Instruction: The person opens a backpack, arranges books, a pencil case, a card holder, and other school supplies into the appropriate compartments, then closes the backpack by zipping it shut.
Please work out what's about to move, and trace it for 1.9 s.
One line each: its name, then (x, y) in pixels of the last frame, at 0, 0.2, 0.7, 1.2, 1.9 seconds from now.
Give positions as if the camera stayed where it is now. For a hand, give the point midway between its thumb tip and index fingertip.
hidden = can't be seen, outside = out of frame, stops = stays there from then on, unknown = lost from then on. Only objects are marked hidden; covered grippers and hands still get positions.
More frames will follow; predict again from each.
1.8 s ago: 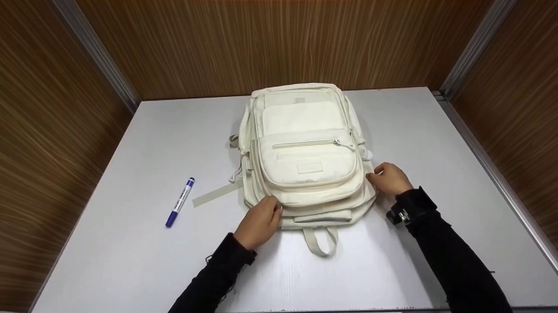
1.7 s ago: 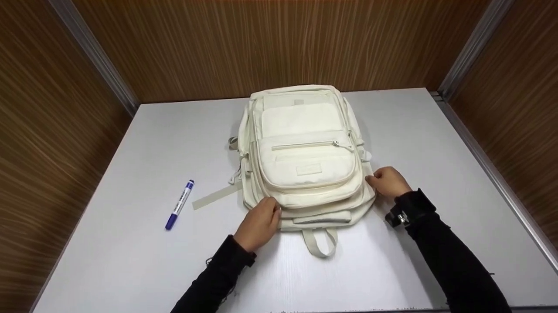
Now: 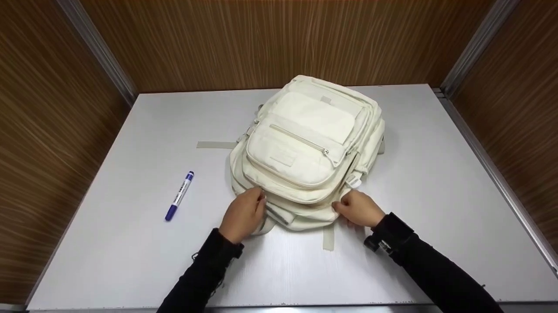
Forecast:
left hand: (270, 199) (286, 206) (317, 212) (326, 212) (320, 210)
right hand: (342, 209) (341, 209) (340, 209) (347, 205) (377, 150)

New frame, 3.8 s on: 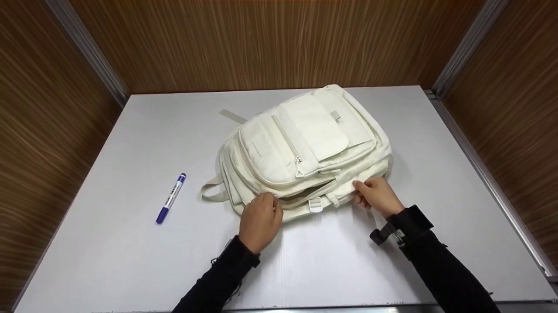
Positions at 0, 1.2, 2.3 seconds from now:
left hand: (282, 205) (340, 186) (335, 187)

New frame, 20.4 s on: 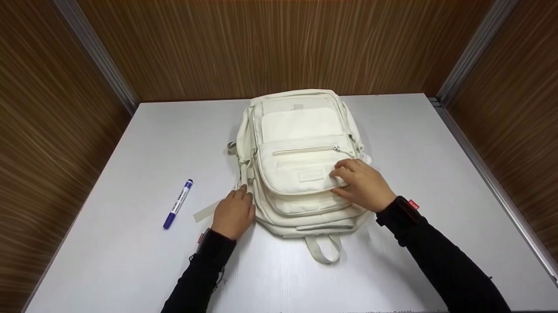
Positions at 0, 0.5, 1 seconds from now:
right hand: (337, 182) (340, 177) (344, 142)

